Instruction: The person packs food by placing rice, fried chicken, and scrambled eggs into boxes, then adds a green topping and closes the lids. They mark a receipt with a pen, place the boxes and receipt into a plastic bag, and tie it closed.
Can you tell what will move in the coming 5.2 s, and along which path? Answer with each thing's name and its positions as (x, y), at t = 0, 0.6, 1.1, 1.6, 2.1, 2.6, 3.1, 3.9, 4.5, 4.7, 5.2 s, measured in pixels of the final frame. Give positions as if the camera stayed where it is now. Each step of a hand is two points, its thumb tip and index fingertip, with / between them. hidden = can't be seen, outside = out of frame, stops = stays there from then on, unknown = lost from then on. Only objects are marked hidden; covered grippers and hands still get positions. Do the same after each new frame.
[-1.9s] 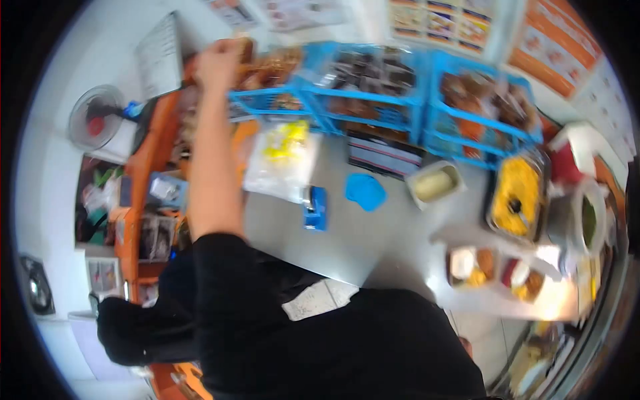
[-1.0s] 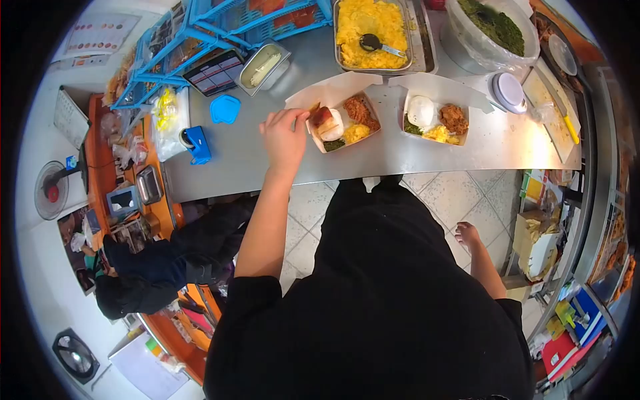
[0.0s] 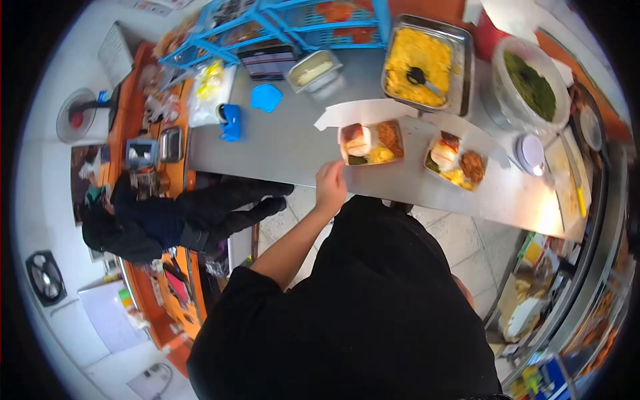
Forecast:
red and white meal box: (371, 142) (366, 140) (370, 148) (365, 147) (364, 147) (371, 149) (366, 148) (363, 146) stops
small steel pan of shredded vegetables: (314, 72) (314, 72) (314, 72) (314, 72) (314, 72) (314, 72) (314, 72) (297, 71) (287, 70) stops
left hand: (343, 174)/(345, 167) (252, 166)/(257, 165) (221, 118)/(224, 117) (276, 91)/(267, 81) (272, 95)/(265, 85) (302, 139)/(309, 132) (269, 93)/(264, 80) (296, 83)/(300, 83) (265, 91)/(262, 76) (274, 89)/(273, 72) (273, 95)/(272, 80)
right hand: (447, 280)/(445, 271) (383, 145)/(395, 126) (394, 150)/(397, 151) (386, 150)/(389, 150) (385, 149)/(386, 149) (394, 156)/(394, 156) (386, 149)/(386, 150) (381, 144)/(383, 144) (384, 147)/(383, 146) (382, 146)/(383, 146) (379, 143)/(379, 146)

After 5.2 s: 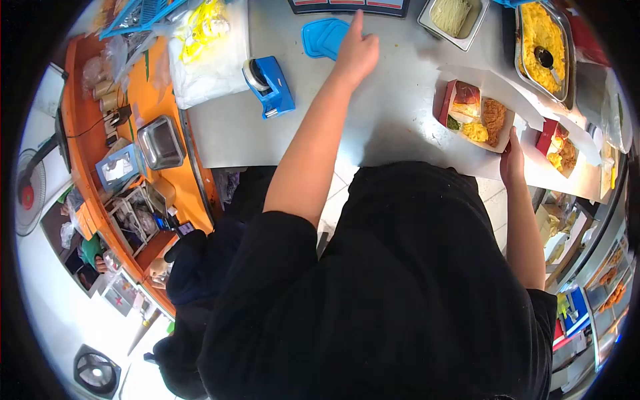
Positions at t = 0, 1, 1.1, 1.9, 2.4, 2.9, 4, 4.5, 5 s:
left hand: (370, 40)/(354, 13) (378, 17)/(342, 4) (378, 17)/(343, 2) (374, 15)/(340, 3) (370, 17)/(339, 7) (293, 95)/(272, 82) (218, 89)/(216, 81) (208, 62)/(204, 64) (213, 68)/(202, 72)
right hand: (513, 128)/(502, 123) (512, 127)/(501, 124) (513, 127)/(500, 125) (513, 127)/(500, 123) (513, 127)/(500, 123) (513, 127)/(501, 121) (518, 138)/(505, 136) (516, 156)/(504, 154) (516, 153)/(505, 153)

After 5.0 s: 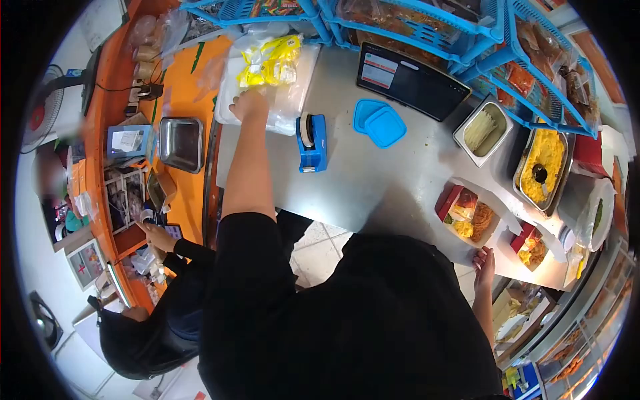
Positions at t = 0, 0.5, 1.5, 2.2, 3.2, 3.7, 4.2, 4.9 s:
clear plastic bag: (262, 98) (190, 73) (471, 265) (468, 265) (498, 260) (516, 253) (509, 206) (542, 216)
left hand: (264, 98)/(252, 97) (150, 66)/(154, 76) (477, 311)/(489, 304) (484, 306)/(484, 293) (479, 310)/(477, 311) (538, 301)/(563, 300) (517, 240)/(522, 221) (539, 291)/(538, 285)
right hand: (492, 249)/(482, 247) (485, 250)/(479, 247) (491, 308)/(489, 300) (477, 318)/(483, 311) (543, 249)/(549, 246) (561, 289)/(578, 279) (573, 257)/(583, 244) (581, 300)/(571, 288)

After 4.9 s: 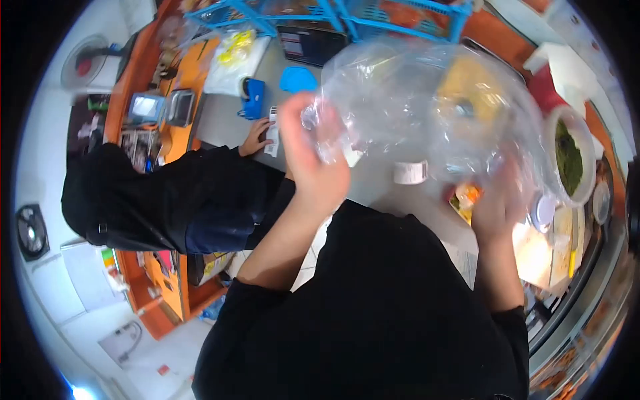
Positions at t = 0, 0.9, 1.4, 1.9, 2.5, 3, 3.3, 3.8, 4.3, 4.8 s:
clear plastic bag: (425, 110) (384, 127) (384, 133) stops
paper receipt: (410, 172) (410, 172) (447, 177) (429, 204) (421, 183) (420, 201) (419, 196) (416, 195) (420, 194) (421, 186)
light blue pen: hidden hidden hidden hidden hidden hidden (527, 214) (526, 217) (470, 257) (429, 212)
left hand: (334, 114)/(325, 103) (346, 131)/(321, 115) (394, 209)/(393, 205) (413, 204)/(417, 200) (433, 169)/(435, 155) (416, 218)/(428, 203) (411, 210)/(421, 194) (415, 211)/(423, 193) (415, 212)/(424, 185) (412, 209)/(421, 182)
right hand: (490, 160)/(469, 158) (437, 197)/(438, 206) (446, 180)/(435, 182) (436, 210)/(428, 192) (425, 216)/(416, 218) (428, 221)/(426, 230) (446, 221)/(447, 227) (526, 222)/(528, 220) (466, 253)/(466, 254) (422, 200)/(425, 199)

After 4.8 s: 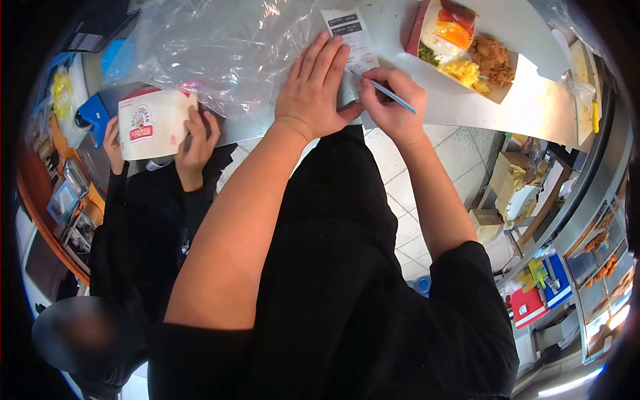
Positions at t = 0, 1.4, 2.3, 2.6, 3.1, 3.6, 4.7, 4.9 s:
red and white meal box: (465, 51) (465, 51) (465, 51) (465, 51) (465, 51) (465, 51) (476, 56) (477, 59)
paper receipt: (356, 55) (358, 64) (357, 61) (358, 61) (359, 62) (365, 74) (403, 35) (403, 35)
light blue pen: (390, 95) (401, 110) (393, 115) (395, 117) (399, 118) (513, 159) (534, 101) (534, 101)
right hand: (366, 78)/(371, 74) (375, 93)/(380, 89) (372, 95)/(377, 91) (373, 96)/(380, 92) (374, 98)/(379, 94) (509, 150)/(514, 147) (502, 100)/(508, 81) (518, 91)/(531, 75)

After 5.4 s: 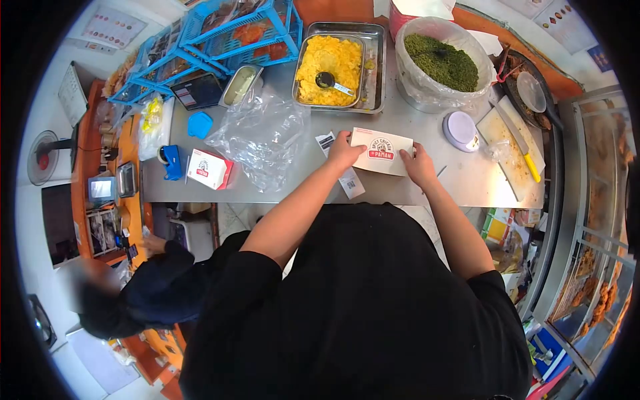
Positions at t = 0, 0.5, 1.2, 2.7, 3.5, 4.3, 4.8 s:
blue tape dispenser: (171, 162) (171, 162) (171, 162) (171, 156) (180, 155) (182, 137) (182, 135)
left hand: (365, 146)/(350, 134) (362, 150)/(350, 140) (373, 178)/(381, 150) (162, 165)/(161, 163) (169, 157)/(171, 157) (180, 145)/(183, 144) (189, 135)/(190, 135)
right hand: (404, 149)/(416, 141) (398, 159)/(416, 147) (394, 183)/(388, 155) (388, 175)/(375, 152) (385, 173)/(378, 149) stops

